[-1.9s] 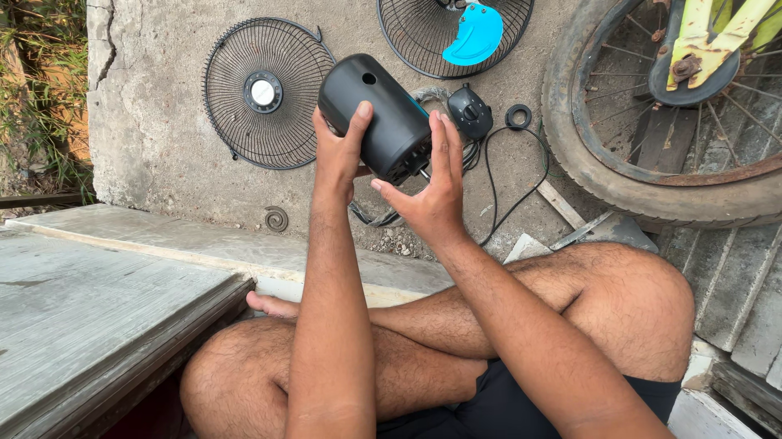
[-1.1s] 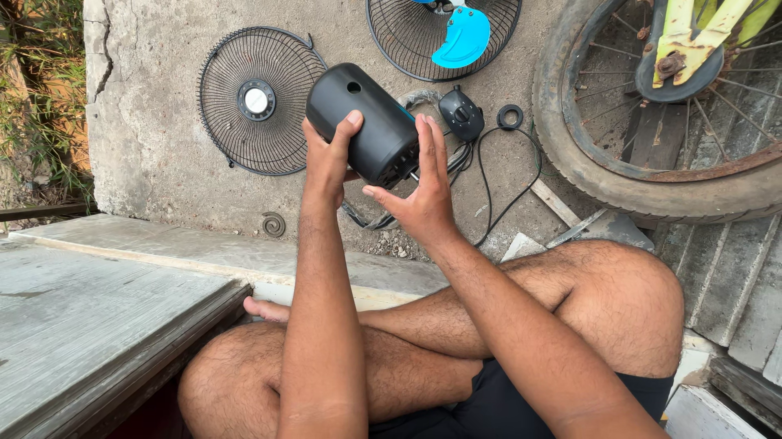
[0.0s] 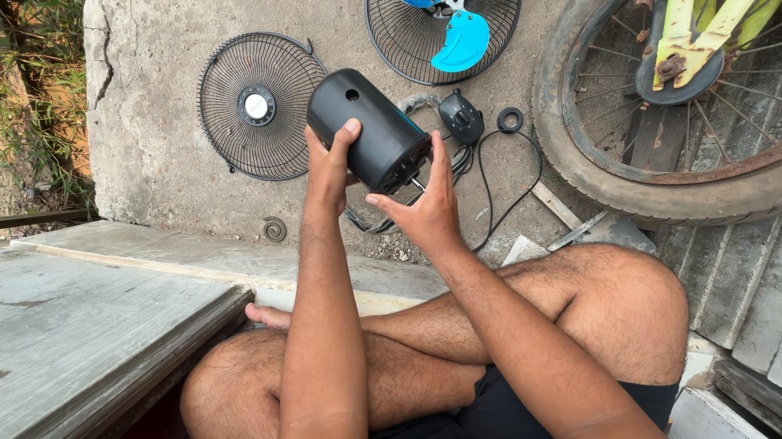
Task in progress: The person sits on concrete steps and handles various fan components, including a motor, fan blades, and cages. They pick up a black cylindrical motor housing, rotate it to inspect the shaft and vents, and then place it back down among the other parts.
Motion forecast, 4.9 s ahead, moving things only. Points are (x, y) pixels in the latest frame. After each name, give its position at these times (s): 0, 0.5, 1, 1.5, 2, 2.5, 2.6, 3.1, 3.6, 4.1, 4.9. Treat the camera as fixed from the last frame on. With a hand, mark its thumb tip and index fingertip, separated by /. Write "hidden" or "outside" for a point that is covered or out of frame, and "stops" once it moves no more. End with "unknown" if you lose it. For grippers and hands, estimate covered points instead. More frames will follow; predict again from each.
left hand: (354, 125)/(321, 113) (348, 116)/(321, 111) (356, 119)/(320, 115) (354, 117)/(317, 116) (339, 112)/(304, 114) (333, 113)/(302, 111) (333, 112)/(304, 110) (342, 112)/(308, 110) (345, 106)/(305, 110) (341, 107)/(302, 114) (342, 108)/(299, 113)
right hand: (371, 201)/(439, 131) (367, 198)/(436, 130) (368, 198)/(435, 124) (365, 202)/(430, 124) (397, 189)/(412, 130) (412, 159)/(409, 131) (411, 159)/(410, 131) (419, 155)/(418, 136) (374, 210)/(416, 123) (361, 206)/(393, 127) (364, 203)/(390, 123)

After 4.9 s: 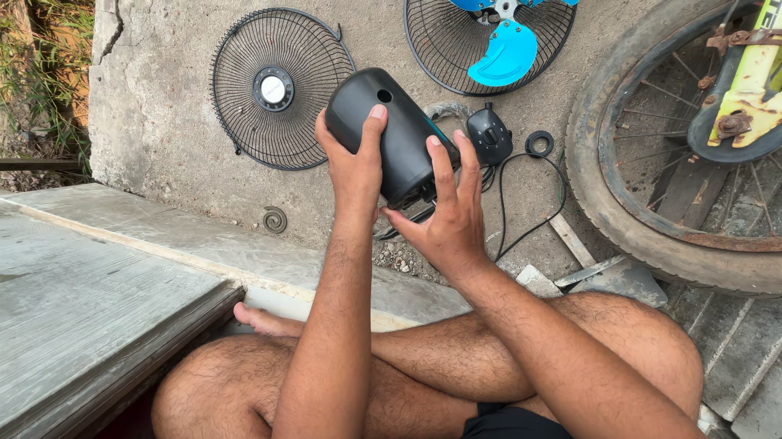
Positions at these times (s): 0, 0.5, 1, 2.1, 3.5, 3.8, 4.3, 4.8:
left hand: (378, 111)/(326, 105) (373, 108)/(325, 109) (380, 111)/(323, 105) (366, 111)/(320, 112) (366, 110)/(327, 112) (368, 111)/(331, 112) (356, 189)/(346, 165) (409, 219)/(367, 182)
right hand: (384, 216)/(431, 140) (383, 214)/(432, 143) (380, 210)/(435, 132) (386, 210)/(432, 124) (386, 210)/(437, 128) (392, 218)/(455, 122) (450, 174)/(438, 150) (443, 166)/(435, 148)

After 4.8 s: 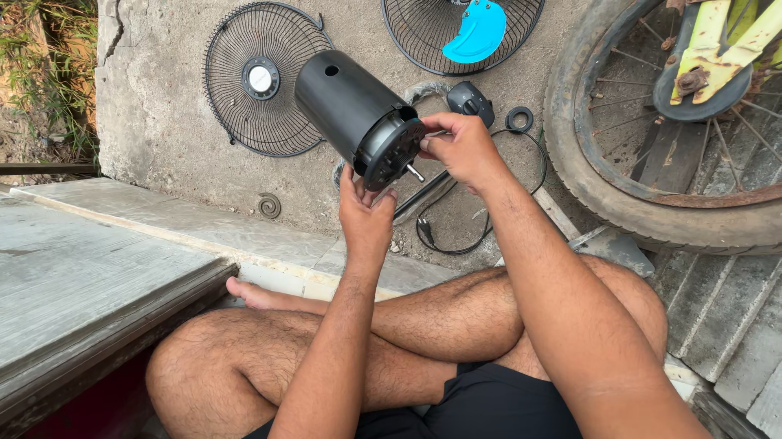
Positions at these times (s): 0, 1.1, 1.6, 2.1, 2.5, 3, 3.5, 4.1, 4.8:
left hand: (392, 193)/(351, 159) (380, 181)/(370, 176) (379, 184)/(337, 154) (369, 180)/(344, 153) (369, 179)/(349, 149) (369, 177)/(352, 155) (366, 179)/(351, 158) (362, 182)/(352, 165) (365, 179)/(349, 158)
right hand: (423, 142)/(415, 125) (423, 140)/(407, 119) (428, 137)/(410, 105) (423, 138)/(404, 98) (418, 137)/(402, 99) (422, 135)/(407, 108) (424, 135)/(410, 114) (418, 141)/(410, 120) (415, 133)/(407, 105)

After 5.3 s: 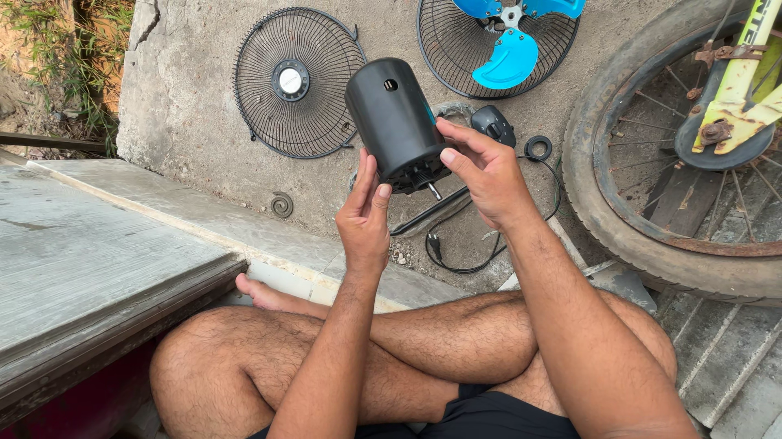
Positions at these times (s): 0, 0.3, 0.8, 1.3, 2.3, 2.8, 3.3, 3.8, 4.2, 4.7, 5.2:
black cylindrical fan motor housing: (397, 124) (400, 122) (397, 121) (402, 120) (401, 127) (401, 121) (398, 121) (404, 124) (408, 125) (415, 123) (409, 127)
left hand: (388, 186)/(371, 155) (387, 185)/(375, 156) (386, 181)/(376, 156) (392, 180)/(382, 156) (399, 181)/(380, 150) (399, 182)/(379, 139) (387, 176)/(385, 145) (393, 178)/(371, 137) (435, 151)/(367, 105) (428, 116)/(351, 93) (418, 94)/(362, 71)
right hand: (445, 157)/(441, 124) (421, 171)/(430, 119) (401, 183)/(426, 117) (403, 178)/(434, 121) (411, 163)/(434, 126) (401, 178)/(436, 117) (399, 175)/(428, 116) (416, 179)/(441, 101) (467, 134)/(451, 113) (453, 163)/(450, 113) (448, 164)/(448, 117)

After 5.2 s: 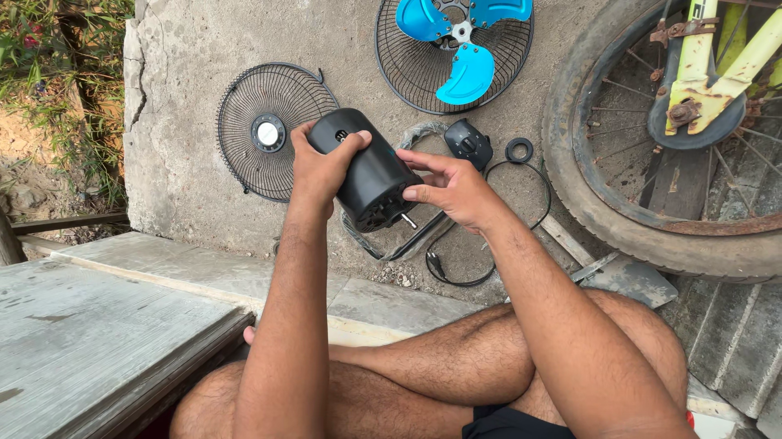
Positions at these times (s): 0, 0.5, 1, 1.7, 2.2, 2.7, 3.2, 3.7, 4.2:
black cylindrical fan motor housing: (364, 168) (364, 171) (363, 170) (364, 171) (363, 174) (349, 174) (352, 168) stops
left hand: (364, 137)/(312, 123) (361, 133)/(312, 126) (359, 133)/(309, 129) (360, 133)/(309, 129) (344, 139)/(302, 128) (321, 153)/(282, 145) (353, 141)/(312, 137) stops
right hand: (407, 196)/(399, 151) (398, 198)/(396, 148) (399, 197)/(395, 149) (400, 190)/(397, 148) (400, 206)/(394, 145) (369, 235)/(356, 163) (357, 238)/(351, 158) (362, 239)/(356, 156) (366, 235)/(360, 154)

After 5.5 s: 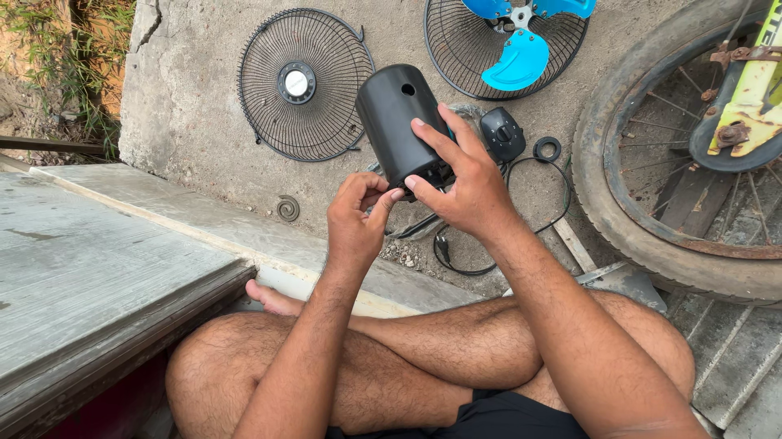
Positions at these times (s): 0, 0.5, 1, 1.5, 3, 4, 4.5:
black cylindrical fan motor housing: (407, 130) (405, 127) (404, 131) (399, 131) (397, 141) (400, 138) (390, 143)
left hand: (399, 193)/(388, 190) (399, 189)/(388, 185) (404, 192)/(383, 178) (424, 205)/(409, 192) (418, 95)/(397, 84) (413, 91)/(389, 81) (404, 87)/(383, 83)
right hand: (410, 185)/(415, 123) (409, 188)/(418, 119) (427, 185)/(423, 121) (450, 176)/(440, 160) (453, 164)/(431, 165) (469, 179)/(440, 170) (445, 167)/(436, 157)

